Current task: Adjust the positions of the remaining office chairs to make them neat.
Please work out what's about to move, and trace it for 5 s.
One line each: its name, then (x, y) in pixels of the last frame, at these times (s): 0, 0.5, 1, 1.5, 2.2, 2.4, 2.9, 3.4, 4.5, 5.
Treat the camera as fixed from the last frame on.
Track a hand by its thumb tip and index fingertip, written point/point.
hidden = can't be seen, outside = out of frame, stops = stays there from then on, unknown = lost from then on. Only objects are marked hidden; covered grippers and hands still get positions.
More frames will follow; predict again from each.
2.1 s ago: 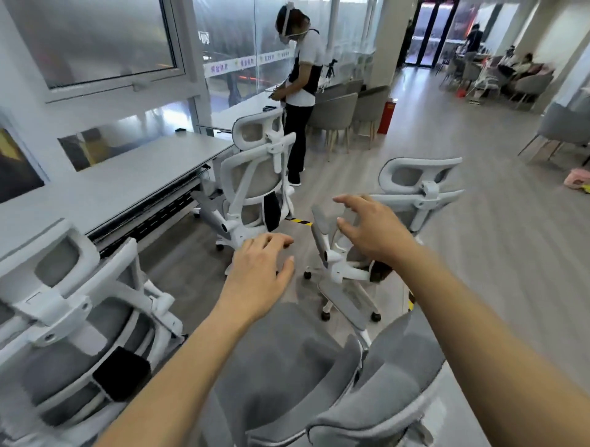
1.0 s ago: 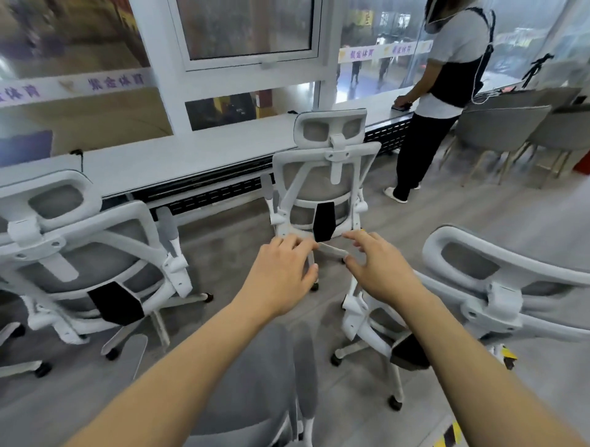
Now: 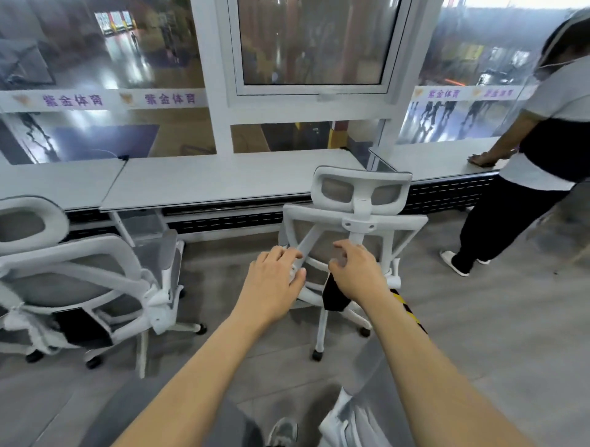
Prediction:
white office chair with grey mesh: (348, 247) (349, 254) (352, 260) (321, 256) (313, 247) stops
white office chair with grey mesh: (373, 410) (373, 410) (373, 410) (373, 410) (373, 410) (373, 410) (373, 410) (373, 410) outside outside
left hand: (303, 265)/(301, 253) (314, 212)/(312, 200) (318, 217)/(307, 213) (294, 219)/(282, 216) (287, 215)/(276, 210) (286, 216)/(275, 210) (312, 241)/(307, 230) (373, 319)/(370, 310) outside outside
right hand: (336, 258)/(335, 242) (383, 225)/(388, 213) (381, 221)/(390, 216) (355, 216)/(360, 207) (347, 207)/(351, 199) (348, 206)/(352, 198) (365, 216)/(367, 205) (426, 257)/(422, 244) outside outside

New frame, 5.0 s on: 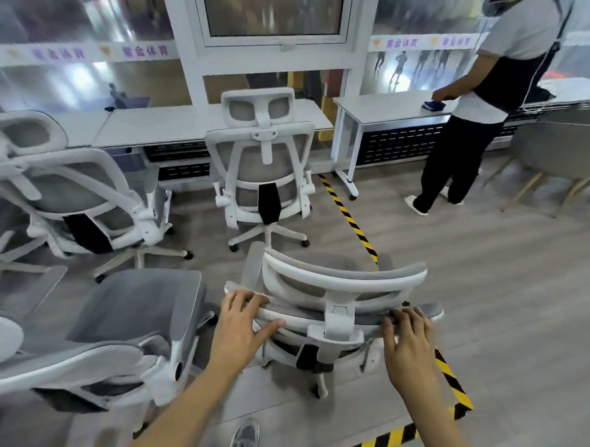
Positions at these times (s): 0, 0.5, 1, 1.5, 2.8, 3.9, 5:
white office chair with grey mesh: (327, 327) (314, 314) (317, 305) (320, 299) (286, 313) stops
white office chair with grey mesh: (101, 355) (101, 355) (101, 355) (101, 355) (74, 361) (21, 359) (12, 353)
left hand: (282, 320)/(268, 305) (271, 307)/(254, 296) (280, 296)/(262, 285) (258, 310)/(255, 289) outside outside (70, 339)/(84, 316)
right hand: (386, 321)/(388, 318) (371, 292)/(367, 293) (372, 276)/(371, 278) (371, 289)/(373, 278) outside/(19, 367) outside (180, 336)/(191, 313)

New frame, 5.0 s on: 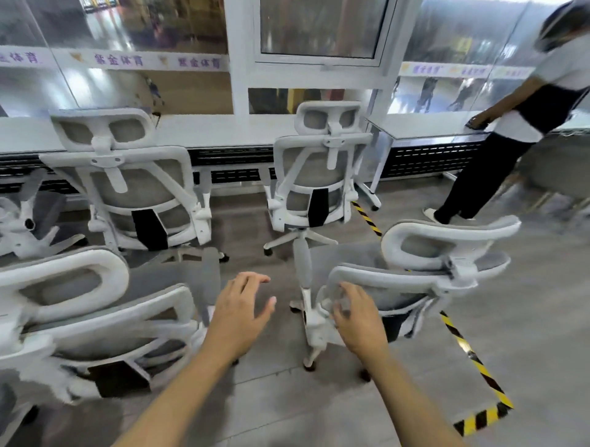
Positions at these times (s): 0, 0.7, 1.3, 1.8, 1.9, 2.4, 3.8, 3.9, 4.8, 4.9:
white office chair with grey mesh: (406, 295) (413, 289) (390, 277) (382, 281) (280, 331) stops
left hand: (281, 298)/(277, 282) (386, 277)/(378, 267) (376, 260)/(368, 253) (368, 264)/(359, 250) (363, 269)/(355, 255) (270, 335)/(260, 318) unknown
right hand: (340, 306)/(343, 287) (452, 286)/(476, 264) (445, 263)/(456, 250) (438, 265)/(453, 253) (438, 270)/(454, 254) (315, 320)/(313, 295) unknown

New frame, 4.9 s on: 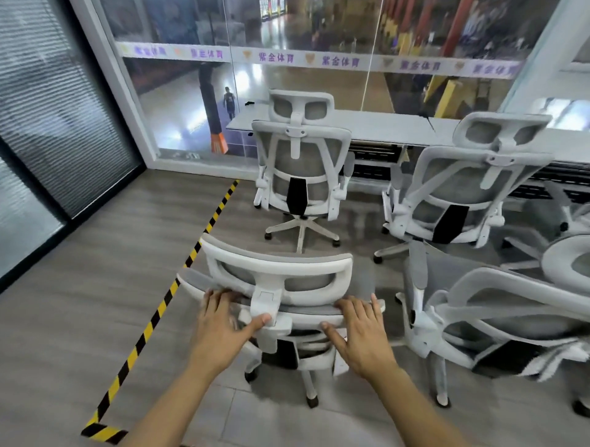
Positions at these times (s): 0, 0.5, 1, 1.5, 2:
white office chair with grey mesh: (507, 323) (507, 323) (507, 323) (558, 319) (555, 321)
white office chair with grey mesh: (286, 323) (254, 252) (256, 242) (275, 259) (281, 260)
left hand: (265, 317)/(243, 298) (244, 246)/(229, 238) (286, 252)/(280, 234) (339, 256)/(331, 246) (332, 264)/(332, 256)
right hand: (325, 320)/(335, 310) (293, 256)/(306, 250) (339, 259)/(350, 243) (502, 281)/(502, 270) (519, 286)/(501, 269)

